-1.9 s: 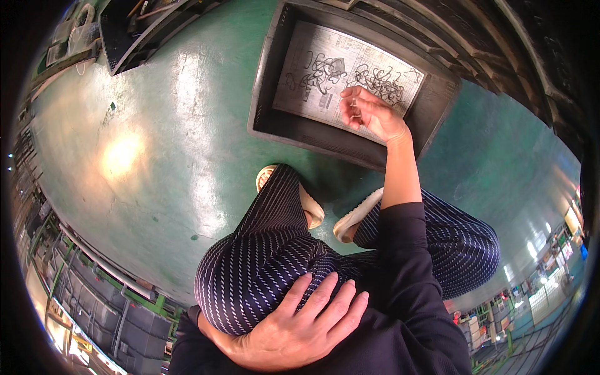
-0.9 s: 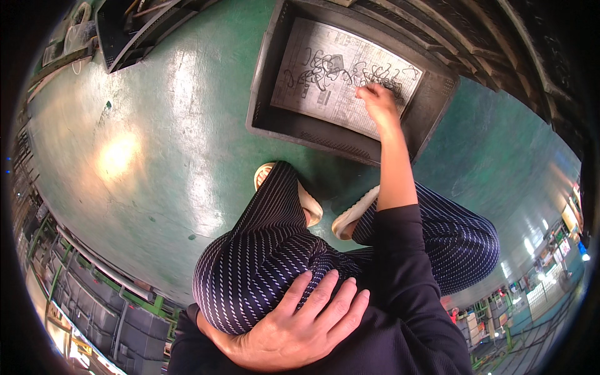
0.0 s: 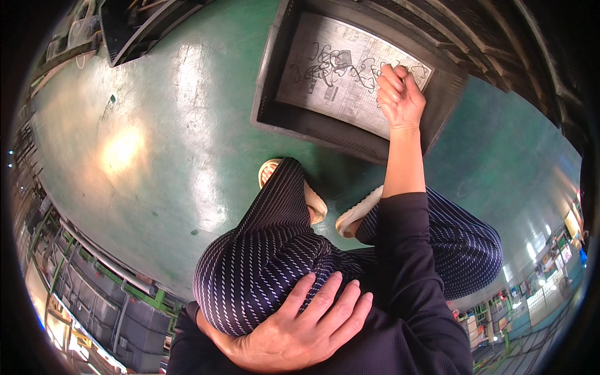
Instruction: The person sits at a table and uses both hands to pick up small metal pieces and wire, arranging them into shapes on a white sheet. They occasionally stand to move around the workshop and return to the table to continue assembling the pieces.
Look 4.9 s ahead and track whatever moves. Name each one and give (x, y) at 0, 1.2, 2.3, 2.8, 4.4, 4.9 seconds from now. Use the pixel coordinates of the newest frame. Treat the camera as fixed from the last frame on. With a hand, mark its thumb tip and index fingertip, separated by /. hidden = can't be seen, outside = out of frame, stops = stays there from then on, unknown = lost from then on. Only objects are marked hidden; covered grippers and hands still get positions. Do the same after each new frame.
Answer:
left hand: (345, 325)/(365, 297) (319, 326)/(343, 294) (317, 328)/(341, 296) (308, 333)/(331, 299) (306, 70)/(330, 66) (293, 65)/(302, 66)
right hand: (410, 74)/(397, 72) (346, 62)/(348, 62) (328, 58)/(332, 58) (321, 55)/(324, 58) (304, 106)/(310, 84) (380, 84)/(385, 80)

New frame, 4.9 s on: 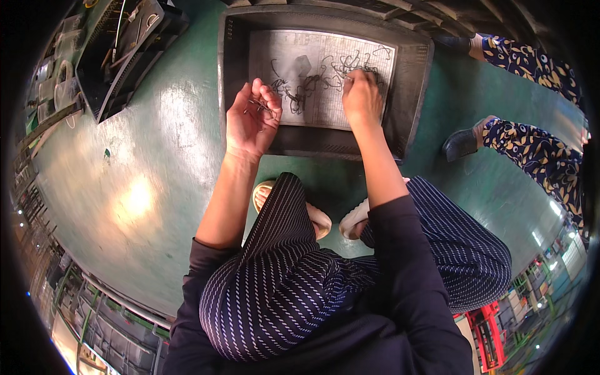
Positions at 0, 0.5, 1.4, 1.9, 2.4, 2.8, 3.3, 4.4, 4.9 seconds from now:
bunch of small metal wire hooks: (260, 108) (275, 110) (237, 107) (233, 105) (250, 106) (281, 106) (242, 98) (281, 114) (207, 92)
left hand: (249, 85)/(256, 83) (259, 87)/(273, 84) (216, 84)/(220, 83) (213, 86)/(218, 87) (233, 83)/(241, 85) (259, 85)/(279, 76) (226, 80)/(237, 67) (261, 89)/(282, 84) (190, 82)/(195, 72)
right hand: (347, 79)/(352, 74) (327, 85)/(332, 84) (359, 85)/(356, 73) (347, 79)/(348, 76) (362, 75)/(366, 73) (314, 97)/(324, 88) (362, 97)/(361, 92) (331, 95)/(331, 89) (335, 68)/(334, 65)

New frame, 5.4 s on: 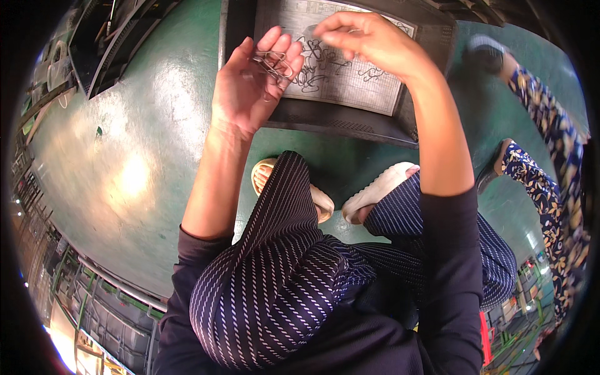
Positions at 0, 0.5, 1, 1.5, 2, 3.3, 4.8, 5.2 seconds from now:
bunch of small metal wire hooks: (271, 65) (188, 124) (224, 146) (257, 161) (264, 150) (236, 155) (261, 153) (258, 154)
left hand: (243, 43)/(272, 33) (167, 105)/(169, 98) (196, 120)/(211, 118) (231, 129)/(256, 134) (238, 121)/(263, 121) (214, 129)/(230, 133) (237, 123)/(260, 123) (231, 125)/(255, 124)
right hand: (328, 42)/(323, 41) (355, 46)/(346, 41) (364, 70)/(360, 63) (356, 69)/(357, 71) (323, 58)/(323, 55) (360, 54)/(350, 43) (365, 107)/(382, 79) (387, 65)/(384, 56)

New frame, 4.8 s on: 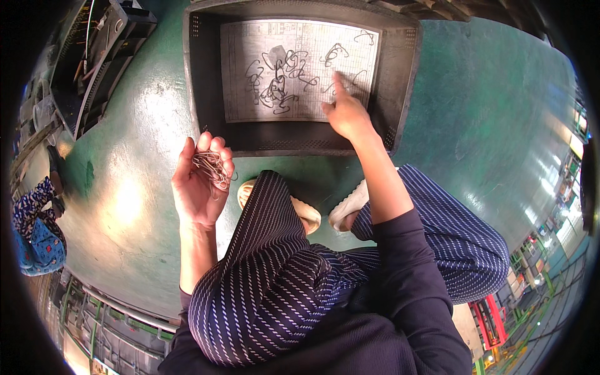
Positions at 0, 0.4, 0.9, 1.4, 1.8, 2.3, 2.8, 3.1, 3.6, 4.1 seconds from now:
bunch of small metal wire hooks: (211, 167) (208, 168) (198, 171) (146, 347) hidden outside outside outside hidden hidden
left hand: (187, 142)/(203, 139) (183, 145)/(199, 141) (174, 150)/(190, 139) (95, 314)/(99, 309) unknown
right hand: (324, 105)/(338, 75) (340, 59)/(335, 51) (348, 57)/(348, 54) (390, 132)/(383, 124) (461, 340)/(461, 330) outside unknown

